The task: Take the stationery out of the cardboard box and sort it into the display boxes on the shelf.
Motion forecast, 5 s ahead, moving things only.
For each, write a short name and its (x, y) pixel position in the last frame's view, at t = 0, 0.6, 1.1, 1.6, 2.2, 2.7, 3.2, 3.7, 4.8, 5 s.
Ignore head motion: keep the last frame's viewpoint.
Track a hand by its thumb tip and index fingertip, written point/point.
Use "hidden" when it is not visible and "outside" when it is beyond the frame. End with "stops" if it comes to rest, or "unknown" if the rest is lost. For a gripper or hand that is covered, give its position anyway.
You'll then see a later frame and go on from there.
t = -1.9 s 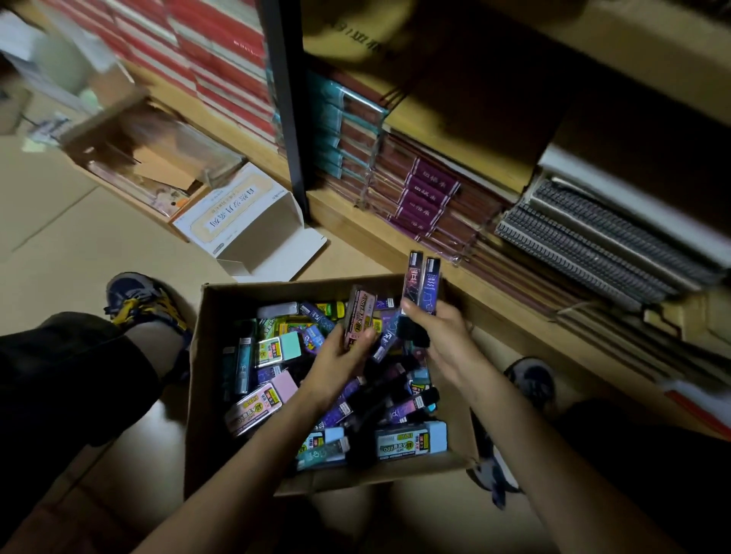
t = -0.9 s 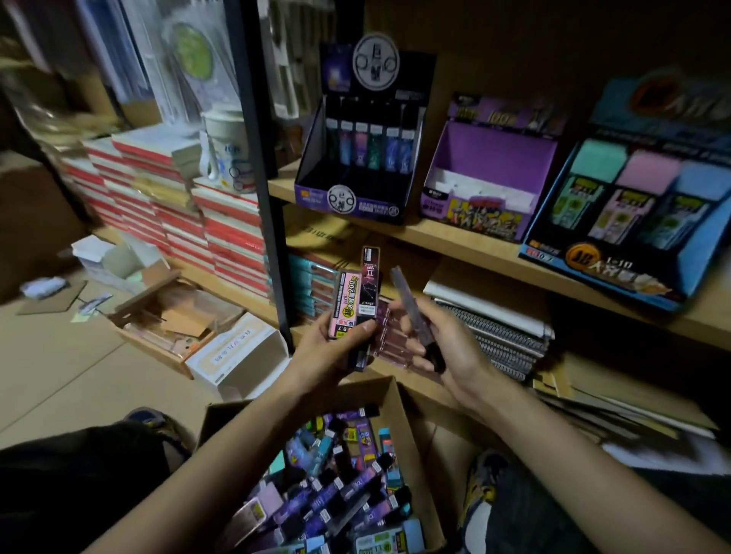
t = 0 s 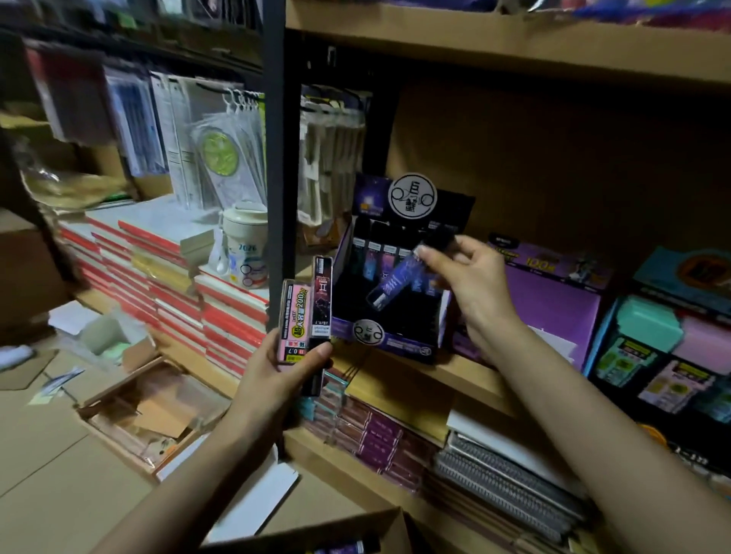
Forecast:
wide pink-capped lead case: (296, 323) (286, 315) (282, 318) (292, 318) (279, 312) (282, 311) (291, 313) (290, 310) (302, 309) (309, 311)
slim blue lead tube: (402, 276) (367, 247) (358, 252) stops
slim dark red lead tube: (321, 308) (313, 299) (309, 302) (342, 301) (387, 273) (383, 248) (380, 250) (370, 266) stops
slim teal-blue lead tube: hidden hidden hidden (319, 331) (303, 325) (307, 325) (314, 330) (313, 326) (396, 256) (393, 255)
left hand: (329, 353)/(320, 327) (322, 340)/(311, 318) (323, 346)/(309, 318) (308, 334)/(316, 320) (295, 327)/(300, 312) (298, 330)/(302, 313) (305, 333)/(308, 315) (304, 331)/(307, 314) (302, 313)/(313, 309) (309, 315)/(320, 314)
right hand: (416, 250)/(425, 245) (356, 234)/(365, 232) (350, 242)/(364, 266) (335, 299)/(321, 310) (393, 273)/(401, 264) (373, 242)/(378, 236) (372, 245)/(376, 239) (367, 249)/(377, 221) (407, 229)/(407, 223) (401, 234)/(402, 227)

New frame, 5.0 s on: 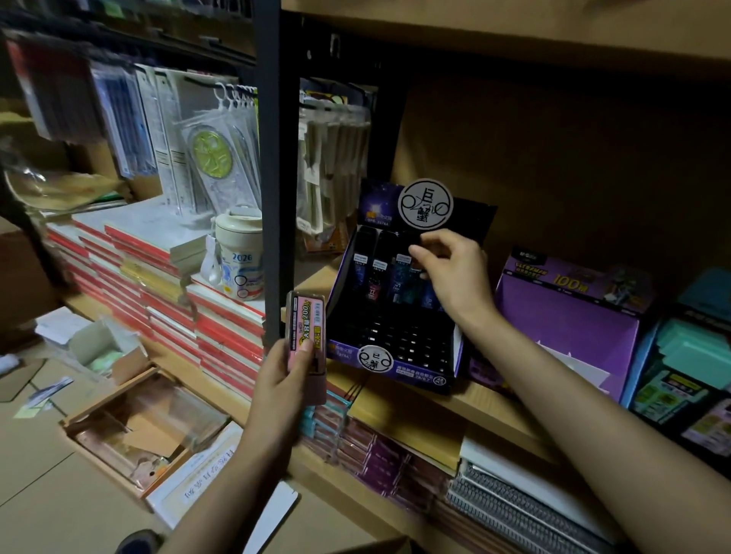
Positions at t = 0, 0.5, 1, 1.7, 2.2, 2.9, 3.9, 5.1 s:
wide pink-capped lead case: (307, 337) (305, 329) (414, 374) (697, 460) outside outside hidden hidden
left hand: (307, 341)/(319, 340) (306, 336)/(318, 333) (409, 398)/(398, 384) (704, 449)/(725, 410) (621, 452)/(585, 390) (602, 430)/(589, 379) outside outside
right hand: (410, 247)/(411, 238) (407, 257)/(412, 269) (453, 347)/(456, 337) (710, 418)/(724, 409) outside outside outside outside

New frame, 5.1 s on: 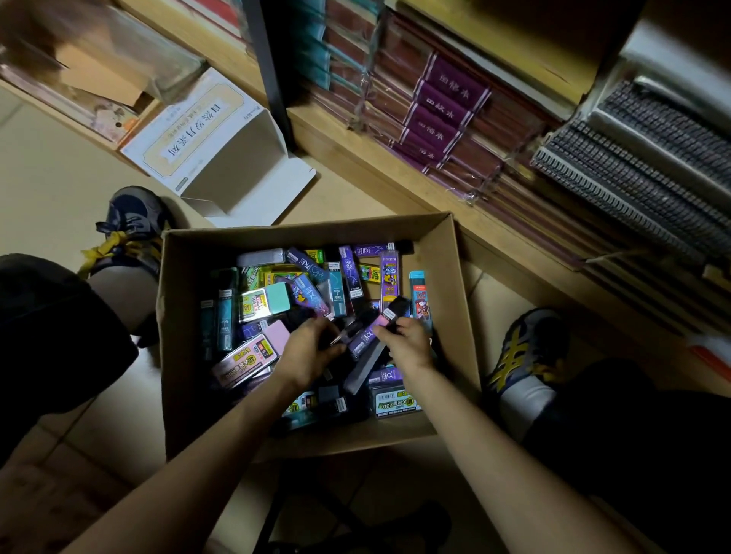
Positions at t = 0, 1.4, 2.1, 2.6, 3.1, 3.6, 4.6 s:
slim purple-pink lead tube: (375, 330) (492, 252) hidden hidden hidden hidden hidden
left hand: (342, 344)/(334, 335) (428, 336)/(427, 295) unknown
right hand: (374, 329)/(387, 325) (474, 236)/(483, 233) unknown

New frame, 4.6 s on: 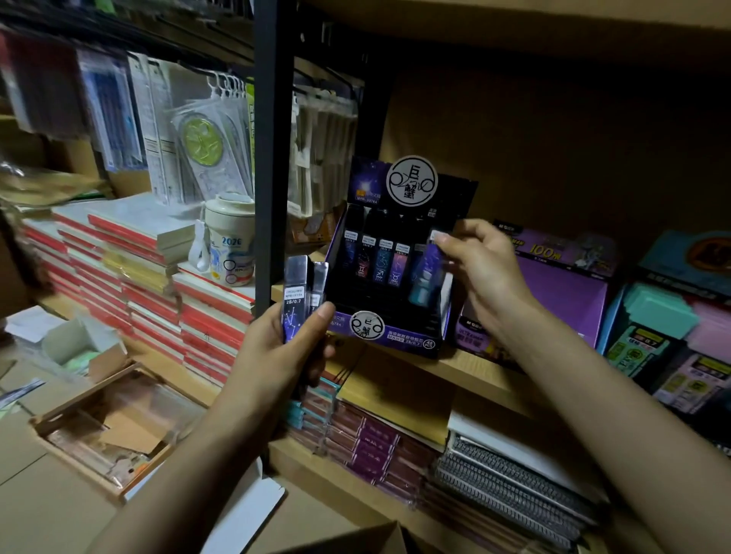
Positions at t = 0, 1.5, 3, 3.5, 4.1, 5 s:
slim indigo lead tube: (295, 303) (383, 295) (438, 266) hidden hidden (438, 273)
slim indigo lead tube: (318, 299) (365, 321) (337, 319) (369, 261) (348, 238) (349, 254)
left hand: (333, 306)/(329, 323) (381, 320)/(389, 318) (339, 302)/(355, 311) (377, 264)/(379, 260) (338, 302)/(328, 281) (295, 513)/(291, 495)
right hand: (435, 235)/(440, 227) (384, 301)/(386, 289) (448, 250)/(456, 226) (374, 245)/(372, 245) (354, 217)/(351, 213) (376, 467)/(372, 458)

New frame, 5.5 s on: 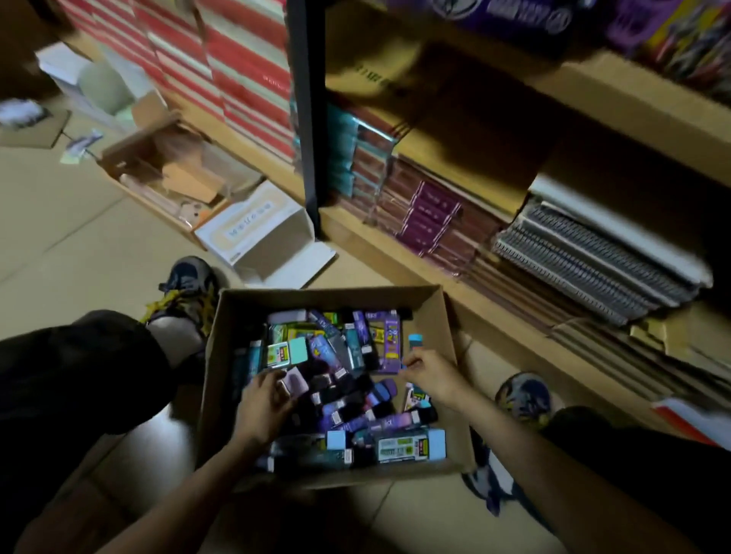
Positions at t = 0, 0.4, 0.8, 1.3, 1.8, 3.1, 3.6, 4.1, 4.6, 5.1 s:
wide pink-capped lead case: (286, 386) (303, 381) (310, 386) (310, 390) (336, 329) outside outside outside outside outside
slim purple lead tube: (362, 329) (362, 329) (360, 329) (373, 348) (392, 321) (631, 3) outside outside outside outside
slim teal lead tube: (353, 345) (353, 345) (353, 345) (367, 365) (379, 340) (434, 66) outside outside outside outside
purple cartoon lead case: (391, 340) (375, 324) hidden hidden hidden (481, 15) outside outside outside outside
slim dark purple lead tube: hidden hidden hidden hidden hidden (426, 156) (352, 55) (316, 38) (315, 41) hidden
left hand: (295, 402)/(286, 379) (301, 396)/(296, 366) (310, 395)/(294, 358) (297, 385)/(293, 362) (340, 337)/(344, 330) (444, 5)/(445, 16) outside outside outside outside
right hand: (399, 375)/(403, 369) (365, 347)/(385, 333) (350, 345)/(372, 335) (364, 369)/(366, 362) (376, 346)/(383, 324) (636, 16)/outside outside outside outside outside

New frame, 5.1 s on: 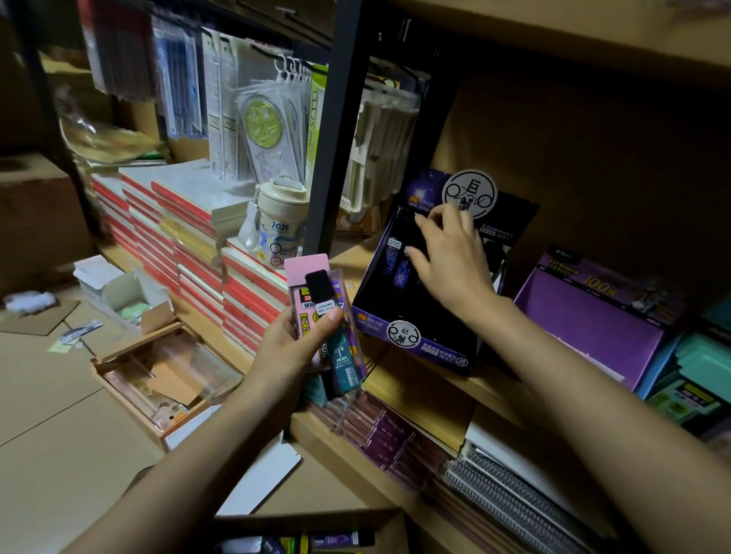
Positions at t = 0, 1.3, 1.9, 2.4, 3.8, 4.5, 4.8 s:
wide pink-capped lead case: (310, 304) (336, 307) (335, 308) (362, 313) (427, 347) (428, 347) (542, 341)
slim teal lead tube: (335, 334) (440, 264) (424, 271) stops
purple cartoon lead case: (348, 320) (360, 329) (358, 331) (388, 339) (543, 298) (547, 309) hidden
slim dark purple lead tube: hidden (347, 388) (344, 390) (371, 402) (421, 418) (413, 419) (445, 387)
left hand: (337, 316)/(337, 302) (360, 321)/(360, 311) (356, 322)/(355, 311) (386, 329)/(390, 318) (440, 350)/(444, 340) (442, 350)/(445, 337) (460, 352)/(473, 361)
right hand: (409, 244)/(419, 212) (447, 241)/(451, 233) (429, 251)/(435, 263) (392, 342)/(400, 354) (546, 284)/(549, 267) (437, 327)/(437, 321) (564, 328)/(569, 322)

